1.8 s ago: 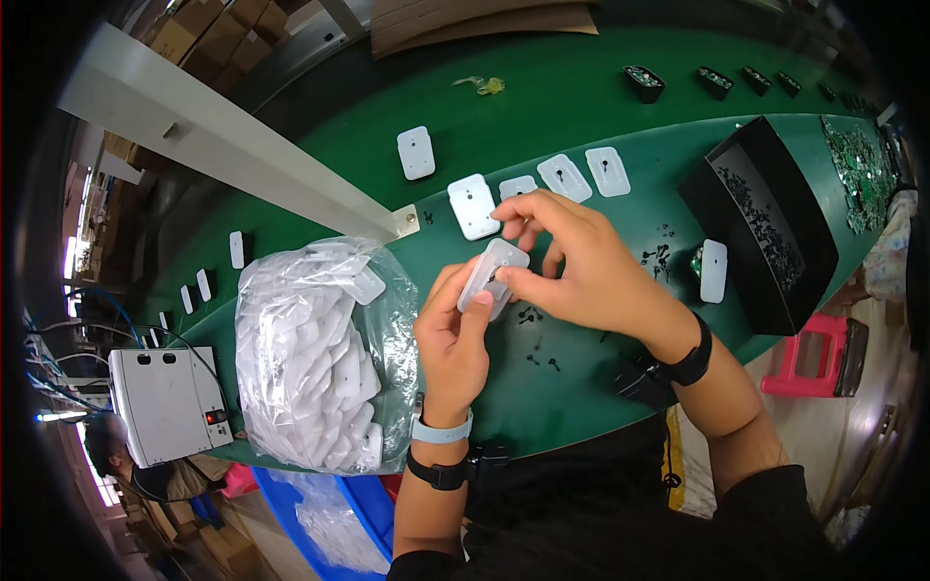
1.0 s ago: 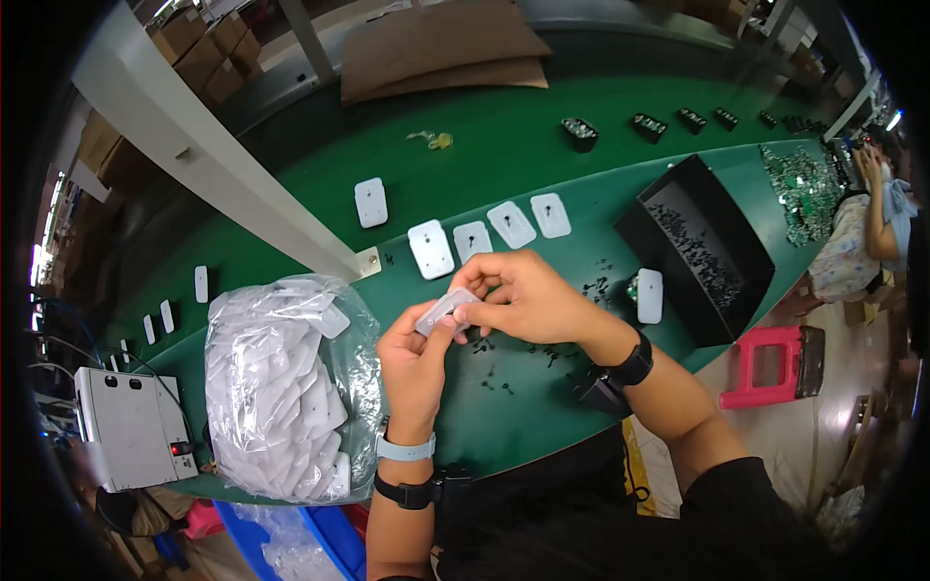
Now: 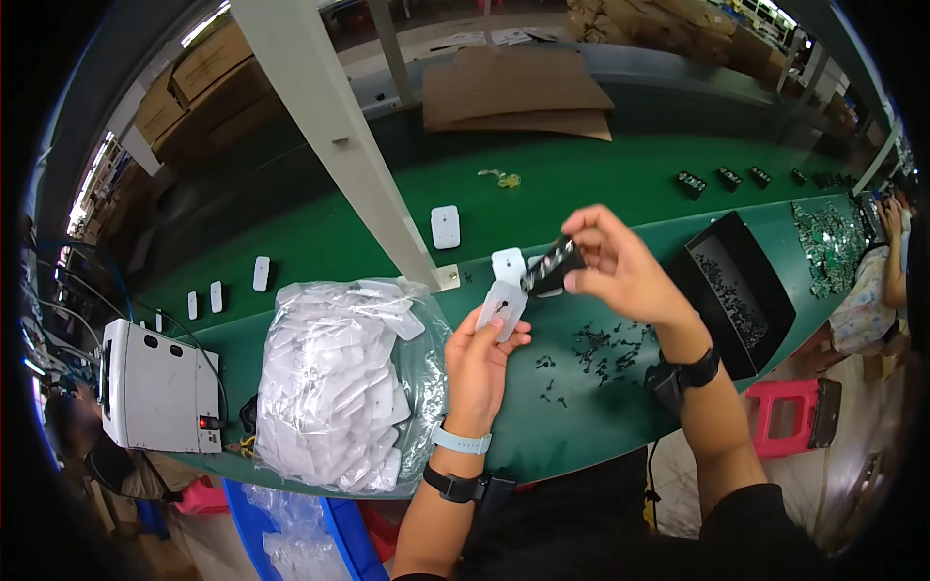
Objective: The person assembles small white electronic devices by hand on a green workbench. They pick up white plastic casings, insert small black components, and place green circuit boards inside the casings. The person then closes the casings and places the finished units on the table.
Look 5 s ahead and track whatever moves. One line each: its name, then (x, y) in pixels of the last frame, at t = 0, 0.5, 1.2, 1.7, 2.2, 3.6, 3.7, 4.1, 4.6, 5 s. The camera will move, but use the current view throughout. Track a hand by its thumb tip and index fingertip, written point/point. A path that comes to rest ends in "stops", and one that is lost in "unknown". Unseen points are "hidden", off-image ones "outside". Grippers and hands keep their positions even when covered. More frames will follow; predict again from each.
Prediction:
white plastic cover: (501, 308) (532, 297) (561, 297) (557, 303) (562, 311) (544, 218) stops
black housing with circuit board: (552, 267) (562, 309) (573, 305) (571, 291) (559, 290) hidden hidden hidden hidden hidden
white plastic cover: hidden hidden hidden hidden hidden hidden hidden (468, 320) (508, 317) (516, 319)
left hand: (491, 315)/(506, 300) (510, 330)/(511, 300) (525, 342)/(521, 312) (533, 340)/(515, 310) (528, 332)/(522, 308) (450, 321)/(430, 310) (442, 323)/(431, 316) (465, 328)/(453, 321) (508, 331)/(488, 304) (510, 334)/(491, 311)
right hand: (569, 276)/(563, 228) (560, 325)/(544, 285) (550, 334)/(539, 294) (542, 332)/(541, 290) (550, 329)/(545, 290) (564, 357)/(562, 355) (560, 363)/(560, 360) (555, 360)/(562, 354) (535, 334)/(543, 326) (533, 327)/(542, 321)

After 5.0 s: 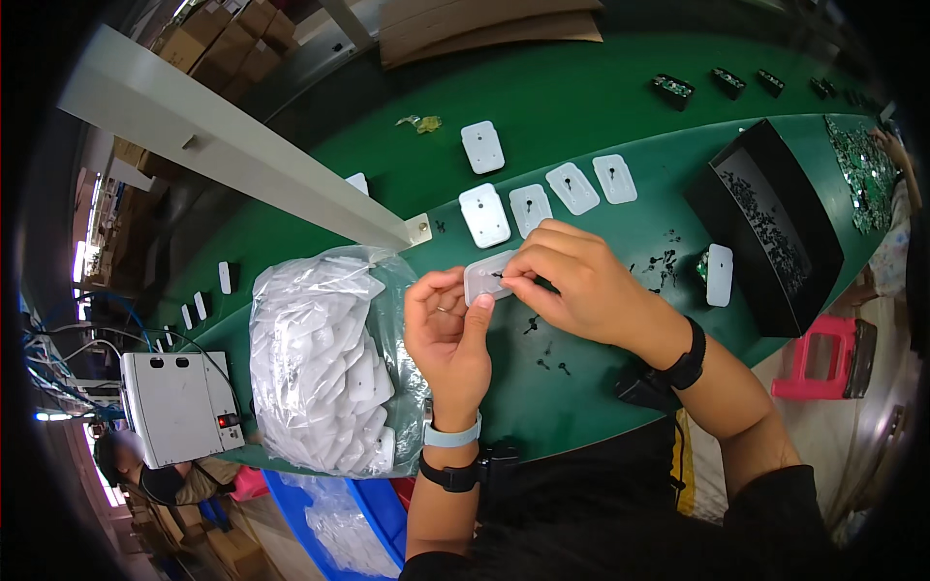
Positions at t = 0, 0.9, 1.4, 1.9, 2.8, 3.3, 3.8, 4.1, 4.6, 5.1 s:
white plastic cover: (491, 277) (495, 281) (497, 285) (498, 288) (493, 294) (494, 276) (482, 259) (482, 257) (511, 264) (510, 271)
black housing with circuit board: (671, 90) (671, 90) (671, 90) (671, 90) (671, 90) (580, 71) (522, 268) (557, 262) (572, 249) (563, 259)
small black pin: (497, 276) (504, 277) (509, 287) (506, 289) (501, 293) (505, 270) (482, 252) (480, 251) hidden hidden
left hand: (487, 296)/(457, 272) (476, 300)/(447, 259) (475, 294)/(461, 255) (484, 290)/(475, 256) (494, 291)/(487, 272) (495, 277)/(504, 260) (450, 277)/(475, 243) (470, 286)/(478, 241) (504, 304)/(493, 254) (504, 301)/(505, 269)
right hand: (515, 283)/(523, 276) (518, 281)/(520, 259) (524, 290)/(515, 279) (536, 294)/(521, 290) (517, 254)/(497, 179) (587, 77)/(594, 74) (542, 289)/(521, 243) (543, 281)/(547, 247) (533, 277)/(541, 242) (534, 292)/(533, 257)

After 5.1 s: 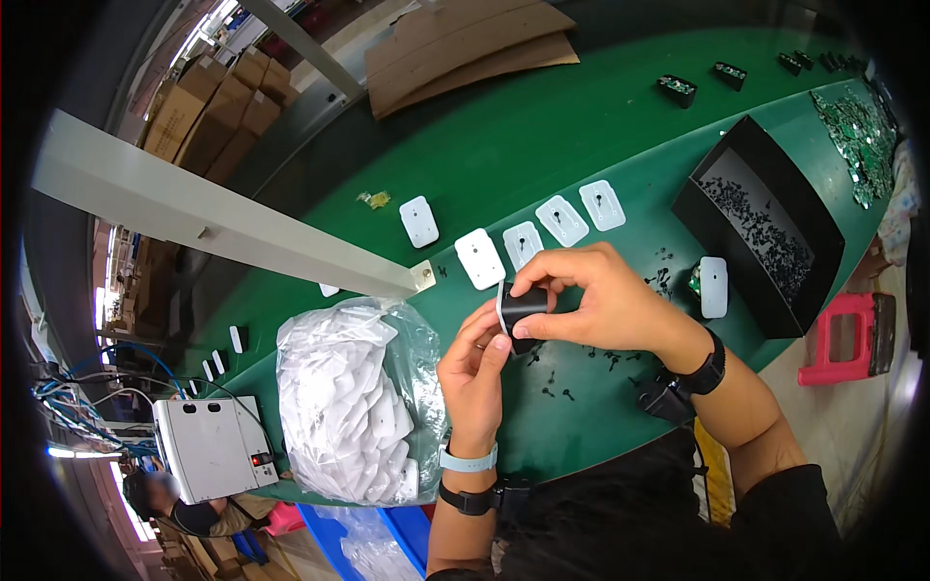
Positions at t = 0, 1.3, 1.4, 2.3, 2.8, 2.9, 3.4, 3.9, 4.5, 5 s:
white plastic cover: (503, 312) (501, 322) (502, 322) (476, 329) (473, 192) (455, 200) stops
black housing with circuit board: (525, 314) (527, 321) (528, 320) (512, 193) (507, 160) hidden hidden hidden hidden hidden
white plastic cover: hidden hidden hidden hidden hidden hidden hidden (391, 370) (451, 316) (499, 315)
left hand: (504, 339)/(502, 309) (512, 352)/(497, 317) (511, 352)/(496, 316) (497, 324)/(482, 296) (529, 319)/(527, 309) (519, 321)/(516, 311) (440, 348)/(427, 334) (397, 364)/(389, 369) (423, 307)/(423, 288) (476, 304)/(479, 294)
right hand: (525, 330)/(523, 297) (528, 343)/(517, 307) (528, 342)/(516, 306) (509, 313)/(493, 278) (514, 169)/(500, 148) (498, 160)/(489, 137) (542, 293)/(545, 284) (546, 346)/(543, 345) (550, 387)/(554, 376) (529, 324)/(531, 316)

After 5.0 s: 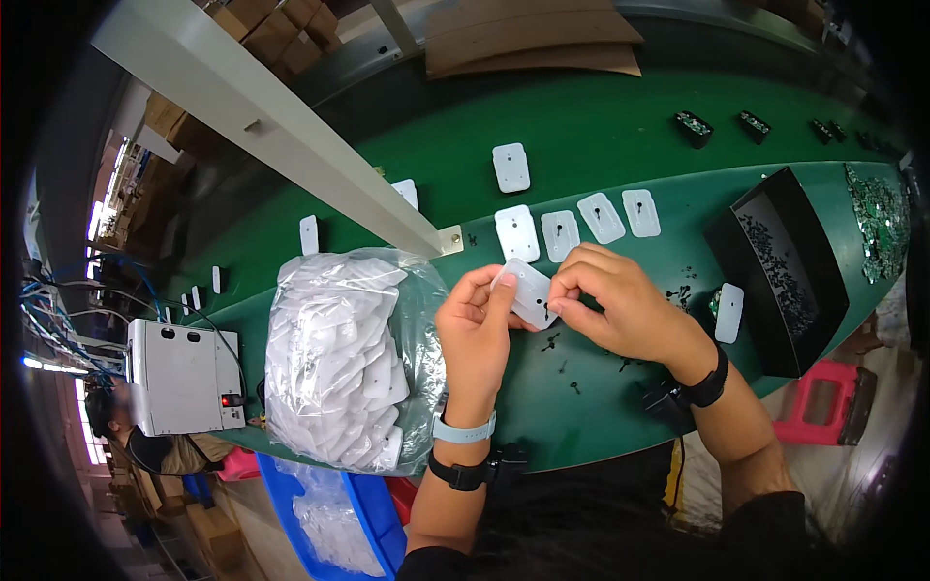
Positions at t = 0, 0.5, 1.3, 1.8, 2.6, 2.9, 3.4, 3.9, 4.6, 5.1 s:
white plastic cover: (527, 293) (526, 286) (540, 286) (532, 296) (530, 268) (517, 262) (542, 263) (544, 275) (537, 286) (532, 298)
black housing with circuit board: (693, 128) (693, 128) (693, 128) (693, 128) (656, 125) (568, 217) (574, 276) (581, 278) (578, 285) (575, 297)
small black pin: (546, 308) (549, 298) (544, 283) (540, 275) (533, 264) (517, 257) hidden hidden hidden hidden
left hand: (507, 277)/(510, 268) (518, 287)/(500, 248) (532, 304)/(524, 266) (533, 294)/(530, 278) (524, 275)/(537, 259) (484, 269)/(515, 248) (524, 292)/(533, 265) (538, 308)/(538, 274) (536, 324)/(531, 285) (532, 339)/(523, 309)
right hand: (559, 307)/(563, 299) (562, 299)/(572, 289) (557, 284)/(565, 260) (548, 294)/(548, 278) (656, 128)/(656, 113) (596, 204)/(583, 178) (566, 279)/(564, 244) (566, 285)/(560, 247) (562, 313)/(556, 264) (560, 328)/(553, 277)

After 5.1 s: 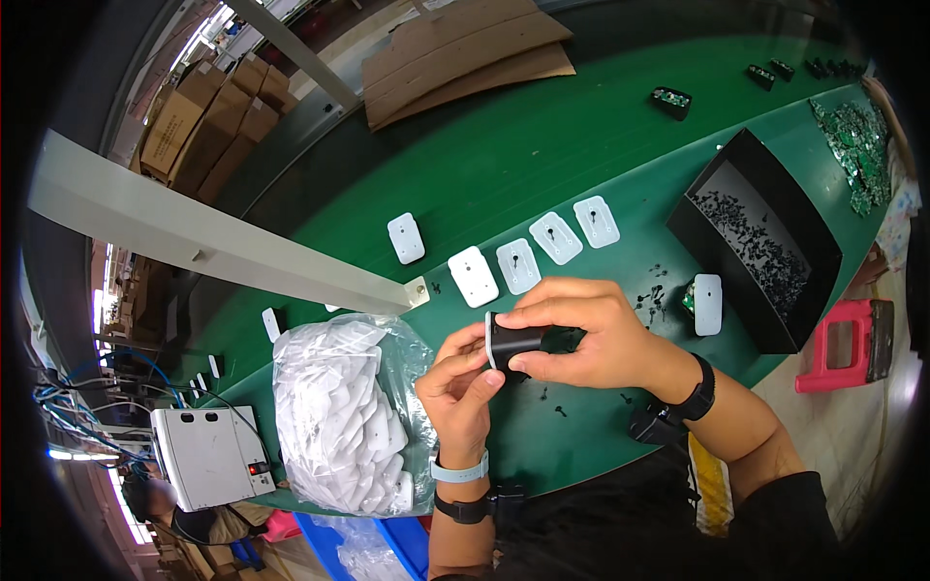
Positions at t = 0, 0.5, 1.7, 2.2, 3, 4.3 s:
white plastic cover: (490, 341) (494, 343) (496, 346) (496, 341) (521, 308) (445, 220)
black housing with circuit board: (516, 343) (516, 344) (518, 348) (517, 341) (502, 282) hidden
left hand: (501, 378)/(484, 353) (508, 378)/(491, 352) (516, 377)/(496, 344) (520, 370)/(497, 344) (518, 343)/(494, 324) (477, 327)/(448, 304)
right hand: (521, 365)/(502, 320) (526, 360)/(505, 321) (528, 366)/(511, 332) (524, 357)/(513, 318) (532, 307)/(518, 260) (479, 285)/(481, 247)

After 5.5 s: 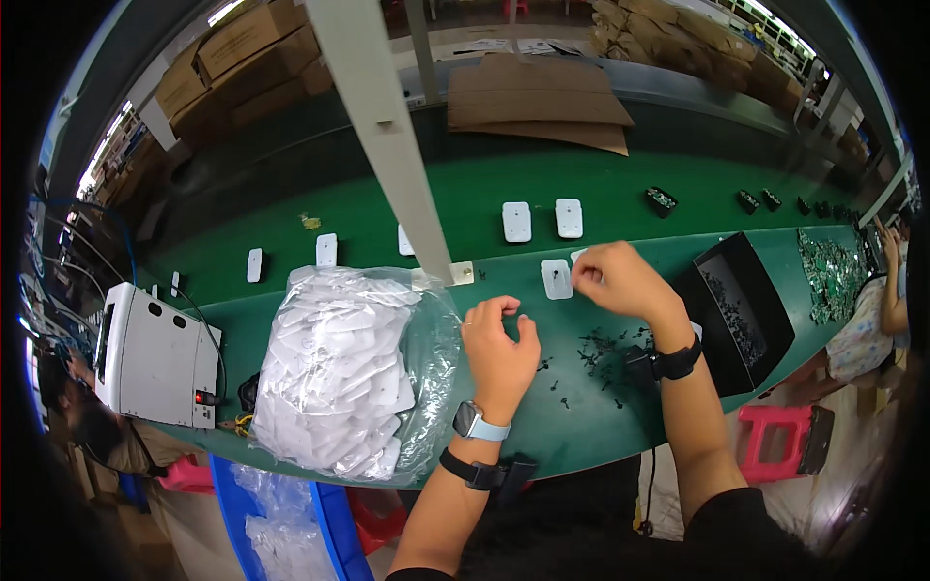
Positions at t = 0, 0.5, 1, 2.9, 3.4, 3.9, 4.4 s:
small black pin: hidden hidden hidden (546, 301) (545, 297) (544, 301) (526, 308)
left hand: (521, 320)/(515, 308) (504, 317)/(496, 314) (507, 310)/(493, 300) (538, 321)/(523, 285) (541, 319)/(530, 287) (540, 317)/(534, 289) (520, 313)/(519, 303)
right hand: (579, 281)/(582, 279) (579, 293)/(583, 294) (595, 269)/(597, 270) (554, 306)/(562, 299) (556, 303)/(562, 293) (554, 292)/(560, 279) (545, 300)/(547, 287)

